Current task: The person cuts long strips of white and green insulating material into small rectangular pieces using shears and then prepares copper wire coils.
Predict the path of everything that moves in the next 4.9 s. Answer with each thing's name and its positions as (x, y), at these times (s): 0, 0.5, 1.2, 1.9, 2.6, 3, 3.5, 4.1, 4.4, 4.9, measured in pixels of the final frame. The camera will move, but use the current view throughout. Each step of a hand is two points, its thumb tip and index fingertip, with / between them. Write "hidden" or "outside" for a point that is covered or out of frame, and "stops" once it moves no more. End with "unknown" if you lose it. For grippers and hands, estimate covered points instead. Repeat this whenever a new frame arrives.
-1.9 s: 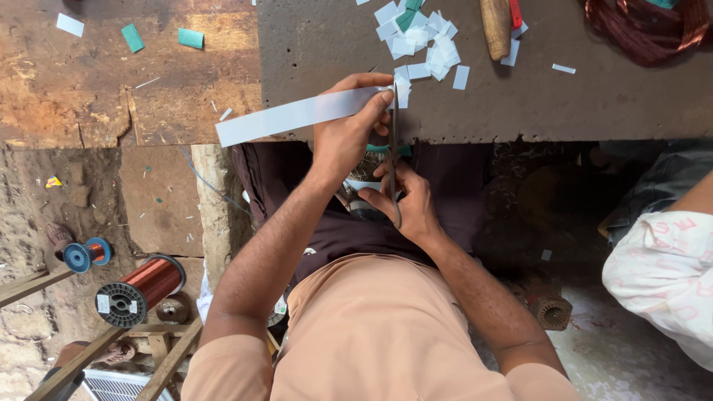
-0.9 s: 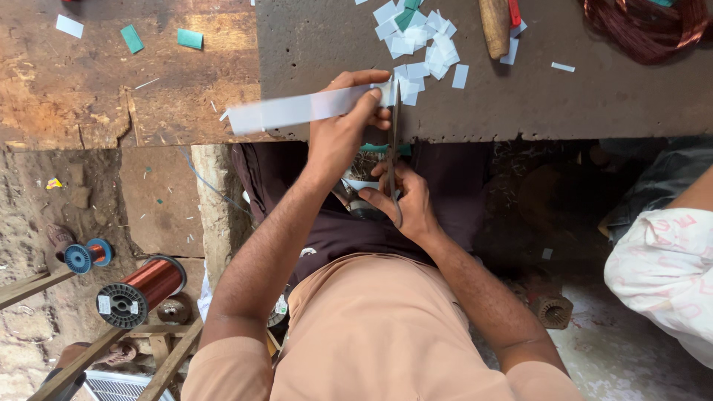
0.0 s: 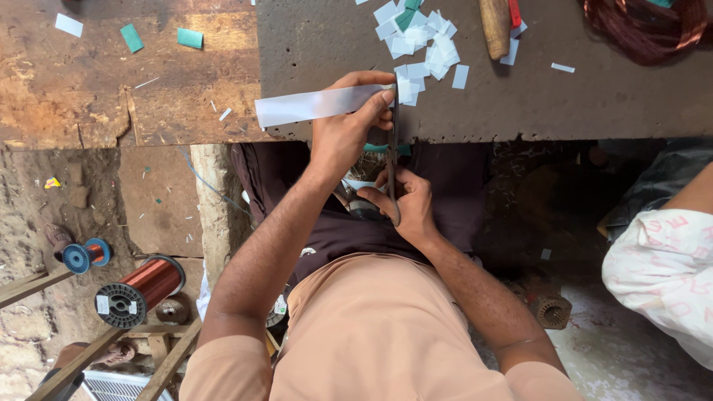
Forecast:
white insulating strip: (325, 104) (336, 104) (341, 103) (359, 102) (363, 99) (366, 99) (373, 95) (378, 91) stops
right hand: (362, 192)/(378, 190) (361, 194)/(378, 190) (362, 193)/(376, 182) (360, 193)/(378, 177) (359, 192)/(378, 183) (360, 194)/(377, 179) (361, 193)/(377, 179) (358, 194)/(375, 177) (357, 193)/(376, 176) (360, 192)/(376, 187)

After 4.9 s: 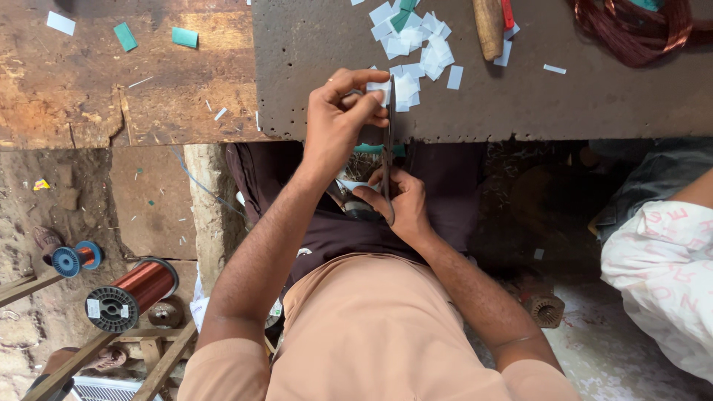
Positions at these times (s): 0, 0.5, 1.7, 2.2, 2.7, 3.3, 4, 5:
large metal shears: (389, 148) (389, 151) (521, 103) (519, 100) (516, 102) (519, 102) (563, 89) (665, 366)
pile of small white pieces: (416, 46) (416, 46) (405, 65) (419, 49) (421, 39) (427, 40) (402, 104) (402, 104)
left hand: (379, 92)/(385, 77) (387, 97)/(389, 82) (387, 150)/(385, 122) (430, 126)/(409, 71) (445, 141)/(437, 78) (446, 140)/(445, 86) (407, 128)/(398, 128) (376, 188)/(378, 173)
right hand: (357, 192)/(372, 186) (354, 191)/(373, 179) (462, 129)/(474, 123) (462, 127)/(472, 123) (462, 127)/(472, 123) (463, 127)/(472, 123) (494, 104)/(504, 103) (585, 326)/(603, 303)

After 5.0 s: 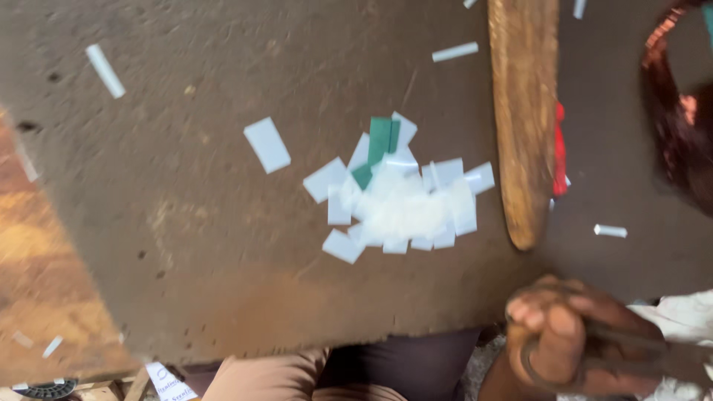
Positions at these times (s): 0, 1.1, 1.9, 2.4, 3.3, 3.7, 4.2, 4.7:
large metal shears: (657, 359) (554, 114) (558, 163) (610, 9) (380, 205) (380, 205) (379, 204) (379, 190)
green insulating sheet: hidden (403, 237) (388, 126) (439, 73) (446, 77) (453, 79) (449, 84) (451, 84)
left hand: (367, 182)/(369, 167) (358, 262)/(397, 248) (286, 97)/(268, 51) (350, 143)/(347, 115) (359, 151)/(349, 94) (361, 150)/(351, 92) (361, 150)/(350, 93) (364, 156)/(353, 99)
right hand: (577, 319)/(595, 295) (485, 130)/(495, 129) (495, 195)/(504, 171) (556, 27)/outside (359, 253)/(371, 240) (359, 252)/(372, 243) (358, 250)/(373, 244) (359, 238)/(374, 233)

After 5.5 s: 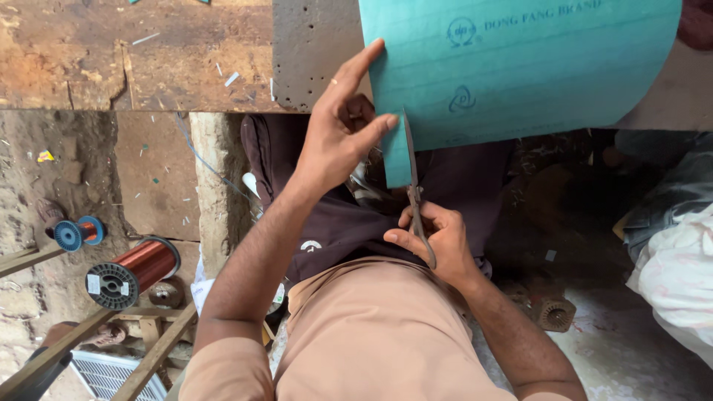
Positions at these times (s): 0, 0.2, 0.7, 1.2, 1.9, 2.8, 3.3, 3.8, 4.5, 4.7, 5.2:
large metal shears: (413, 187) (415, 174) (414, 172) (412, 187) (408, 177) (406, 185) (405, 183) (437, 185) (445, 181) (451, 162) (403, 202)
green insulating sheet: (518, 69) (512, 75) (510, 72) (511, 72) (506, 94) (500, 120) (500, 127) (342, 127) stops
green insulating strip: (396, 154) (399, 162) (399, 168) (397, 179) (396, 180) (392, 185) (391, 192) (388, 172) (380, 106) (384, 96) (371, 62)
left hand: (394, 127)/(376, 49) (397, 142)/(380, 58) (398, 164)/(384, 83) (390, 149)/(380, 68) (396, 177)/(384, 96) (391, 171)/(385, 103) (392, 185)/(386, 113) (366, 158)/(353, 128) (387, 168)/(385, 132) (389, 178)/(386, 136) (387, 144)/(372, 70)
right hand: (388, 233)/(403, 227) (389, 226)/(403, 216) (386, 221)/(399, 212) (385, 231)/(399, 227) (383, 225)/(391, 214) (378, 230)/(387, 220) (376, 230)/(384, 216) (396, 227)/(396, 210) (395, 212)/(404, 194) (398, 196)/(409, 178) (377, 247)/(391, 234)

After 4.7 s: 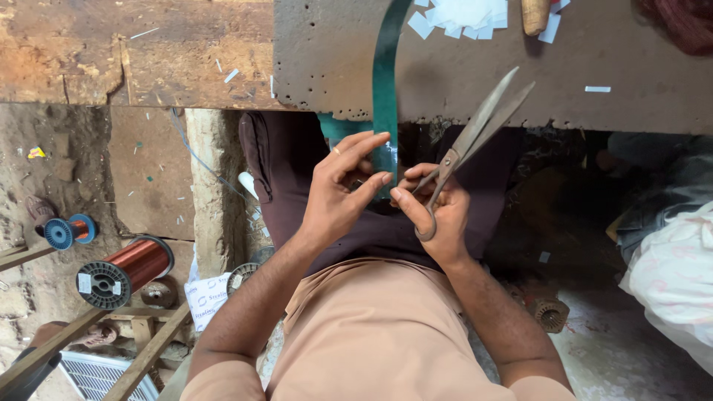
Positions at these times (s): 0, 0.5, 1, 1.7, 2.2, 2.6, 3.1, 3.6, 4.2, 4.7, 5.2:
large metal shears: (450, 162) (403, 201) (401, 200) (404, 191) (410, 184) (408, 182) (417, 179) (425, 170) (426, 164) (423, 167) (426, 162)
green insulating strip: (384, 95) (373, 59) (374, 62) (379, 70) (395, 80) (395, 79) (407, 89) (414, 108) (416, 113) (413, 123) (418, 143)
left hand: (389, 176)/(387, 134) (388, 142)/(374, 67) (386, 142)/(375, 70) (393, 156)/(382, 83) (400, 172)/(394, 98) (402, 177)/(396, 101) (409, 184)/(411, 103) (413, 169)/(414, 83) (417, 183)/(418, 91) (409, 152)/(412, 67) (418, 170)/(420, 84)
right hand: (397, 194)/(409, 177) (376, 245)/(389, 233) (376, 244)/(392, 236) (377, 236)/(393, 225) (379, 231)/(395, 219) (378, 227)/(393, 220) (382, 227)/(398, 217) (387, 225)/(400, 190) (389, 220)/(399, 188) (385, 224)/(397, 196) (388, 218)/(398, 189)

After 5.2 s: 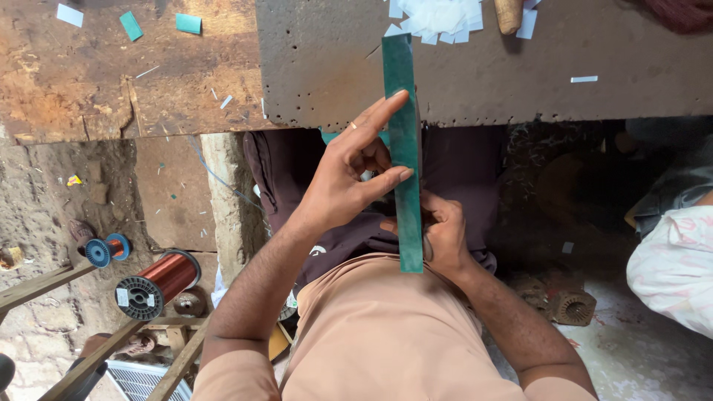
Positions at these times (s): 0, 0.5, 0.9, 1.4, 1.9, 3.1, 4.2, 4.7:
large metal shears: (421, 167) (427, 169) (431, 171) (436, 154) (442, 158) (478, 77) (411, 160) (456, 180)
green insulating strip: (404, 153) (411, 174) (411, 182) (420, 199) (395, 176) (320, 125) (327, 108) (341, 148)
left hand: (407, 179)/(401, 95) (414, 198)/(406, 101) (416, 168)/(405, 85) (424, 173)/(406, 92) (398, 130)/(341, 36) (384, 122)/(375, 111) (395, 89)/(398, 75) (426, 124)/(431, 111)
right hand: (386, 224)/(395, 195) (390, 220)/(397, 193) (396, 225)/(404, 203) (400, 212)/(411, 201) (412, 208)/(402, 186) (412, 132)/(425, 106) (382, 206)/(400, 199) (415, 204)/(428, 200)

